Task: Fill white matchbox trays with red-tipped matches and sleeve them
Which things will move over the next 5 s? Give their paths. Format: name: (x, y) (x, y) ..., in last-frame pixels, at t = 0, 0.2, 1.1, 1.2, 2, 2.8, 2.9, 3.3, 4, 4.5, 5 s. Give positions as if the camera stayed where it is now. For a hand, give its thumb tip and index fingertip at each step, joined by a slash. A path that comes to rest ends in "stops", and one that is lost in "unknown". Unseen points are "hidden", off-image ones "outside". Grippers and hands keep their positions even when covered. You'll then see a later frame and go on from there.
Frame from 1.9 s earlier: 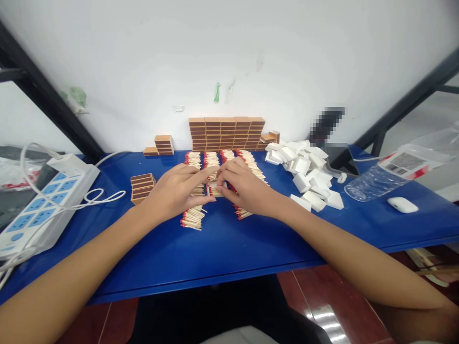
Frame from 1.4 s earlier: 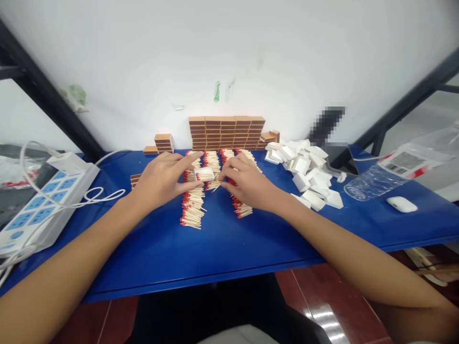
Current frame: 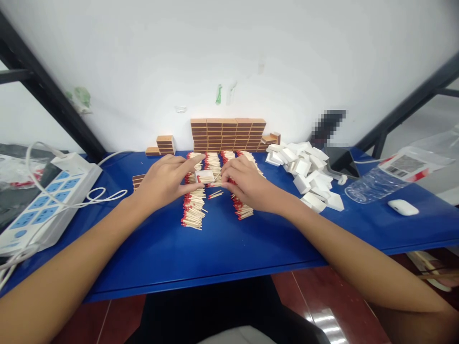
white matchbox tray with matches: (205, 177) (212, 183) (215, 187) (210, 180) (204, 176) (210, 179) (206, 174) (204, 176) (209, 180) (203, 174) (203, 174)
left hand: (202, 184)/(204, 157) (208, 190)/(212, 160) (212, 196)/(218, 164) (205, 187)/(208, 157) (200, 182)/(201, 153) (206, 187)/(207, 156) (202, 181)/(202, 152) (201, 183)/(202, 154) (205, 187)/(208, 156) (201, 180)/(200, 151) (199, 180)/(200, 151)
right hand: (223, 184)/(224, 188) (222, 179)/(224, 183) (222, 180)/(222, 183) (225, 176)/(225, 180) (223, 197)/(225, 199) (224, 179)/(222, 180) (223, 183)/(222, 183) (221, 194)/(222, 196) (223, 178)/(221, 181) (220, 188)/(219, 189) (217, 195)/(220, 195)

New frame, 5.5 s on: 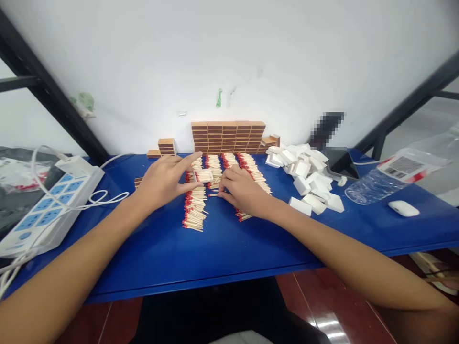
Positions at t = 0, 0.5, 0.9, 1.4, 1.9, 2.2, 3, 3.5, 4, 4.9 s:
white matchbox tray with matches: (204, 176) (214, 187) (204, 175) (204, 178) (205, 181) (212, 187) (203, 177) stops
left hand: (200, 183)/(201, 154) (210, 194)/(213, 163) (202, 182)/(201, 153) (202, 184)/(201, 155) (203, 188)/(205, 159) (208, 194)/(212, 165) (201, 183)/(200, 154) stops
right hand: (219, 193)/(221, 194) (219, 181)/(222, 184) (221, 186)/(222, 185) (221, 192)/(223, 192) (220, 189)/(223, 191) (220, 184)/(222, 186) (220, 190)/(215, 190) (219, 191)/(218, 191) (219, 192)/(216, 189) (219, 194)/(220, 195)

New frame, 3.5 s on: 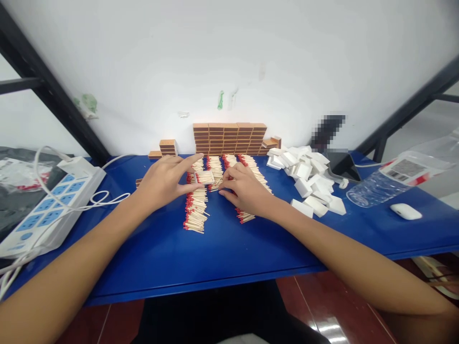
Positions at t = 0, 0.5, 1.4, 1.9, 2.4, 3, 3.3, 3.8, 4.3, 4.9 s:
white matchbox tray with matches: (205, 178) (205, 178) (206, 180) (215, 189) (203, 175) (205, 177) stops
left hand: (202, 185)/(202, 156) (202, 185)/(202, 155) (204, 187)/(203, 157) (210, 196)/(213, 167) (201, 183)/(201, 153) (201, 185)/(202, 156) stops
right hand: (221, 192)/(219, 192) (220, 193)/(217, 190) (221, 195)/(221, 196) (220, 182)/(222, 185) (224, 185)/(219, 187) (223, 191)/(223, 193) (222, 195)/(221, 195) (218, 192)/(217, 194) (223, 198)/(225, 199) (223, 197)/(224, 197)

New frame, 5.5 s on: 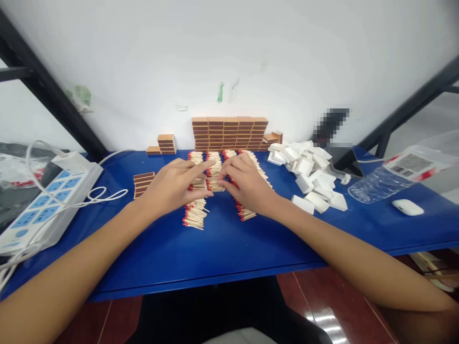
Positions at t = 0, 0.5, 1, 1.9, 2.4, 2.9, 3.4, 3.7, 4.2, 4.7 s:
white matchbox tray with matches: (214, 185) (207, 176) (206, 176) (206, 176) (205, 174) (205, 174) (216, 186) (216, 186) (214, 182) (208, 178)
left hand: (211, 193)/(214, 163) (203, 183)/(204, 152) (203, 183)/(204, 153) (204, 183)/(204, 153) (202, 181)/(203, 152) (202, 181)/(202, 152) (213, 194)/(215, 159) (214, 194)/(215, 158) (210, 191)/(211, 156) (204, 185)/(204, 154)
right hand: (220, 180)/(221, 183) (223, 185)/(222, 186) (223, 187)/(226, 187) (221, 185)/(225, 190) (226, 191)/(230, 192) (223, 191)/(228, 193) (218, 178)/(221, 181) (218, 179)/(221, 183) (224, 176)/(223, 180) (225, 184)/(221, 186)

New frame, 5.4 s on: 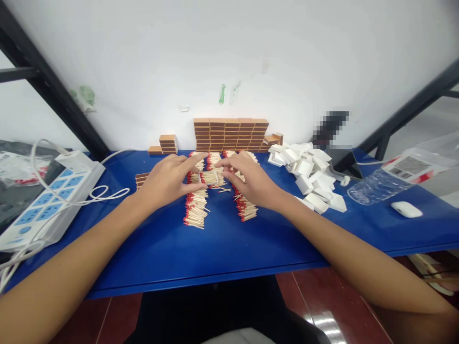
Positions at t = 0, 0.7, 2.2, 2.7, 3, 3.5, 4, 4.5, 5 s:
white matchbox tray with matches: (210, 178) (209, 177) (209, 176) (215, 185) (217, 187) (210, 179) (210, 177) (208, 178) (215, 184)
left hand: (206, 186)/(206, 154) (205, 184)/(206, 153) (205, 184)/(206, 152) (211, 192)/(214, 161) (213, 194)/(218, 162) (206, 185)/(207, 153) (206, 184)/(207, 154) (205, 185)/(205, 155) (212, 192)/(216, 162)
right hand: (223, 173)/(218, 174) (226, 192)/(228, 194) (226, 191)/(228, 194) (221, 178)/(223, 183) (221, 179)/(222, 184) (225, 185)/(227, 187) (220, 190)/(222, 187) (223, 185)/(225, 187) (223, 179)/(226, 183)

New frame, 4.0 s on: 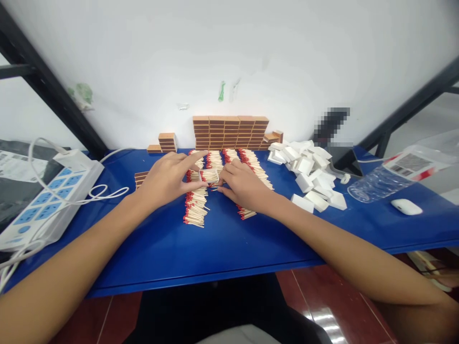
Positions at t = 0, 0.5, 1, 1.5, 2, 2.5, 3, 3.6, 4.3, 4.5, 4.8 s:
white matchbox tray with matches: (209, 176) (208, 176) (215, 183) (208, 176) (213, 179) (219, 178) (223, 177) stops
brown matchbox sleeve: (143, 192) (143, 192) (143, 192) (143, 192) (143, 192) (143, 192) (143, 192) (146, 196) (208, 177) (206, 180) (204, 181)
left hand: (205, 183)/(206, 152) (205, 183)/(205, 153) (211, 191)/(216, 161) (204, 183)/(206, 153) (209, 187)/(211, 154) (206, 184)/(204, 154) (151, 171)/(147, 165) (154, 199)/(146, 192) (204, 171)/(200, 169) (203, 174)/(201, 172) (204, 175)/(201, 179)
right hand: (220, 188)/(222, 186) (223, 184)/(225, 185) (222, 178)/(226, 181) (222, 188)/(223, 190) (220, 185)/(223, 173) (221, 189)/(224, 177) (224, 185)/(227, 173) (223, 184)/(227, 173) (224, 182)/(228, 170) (222, 182)/(229, 172) (221, 184)/(228, 174)

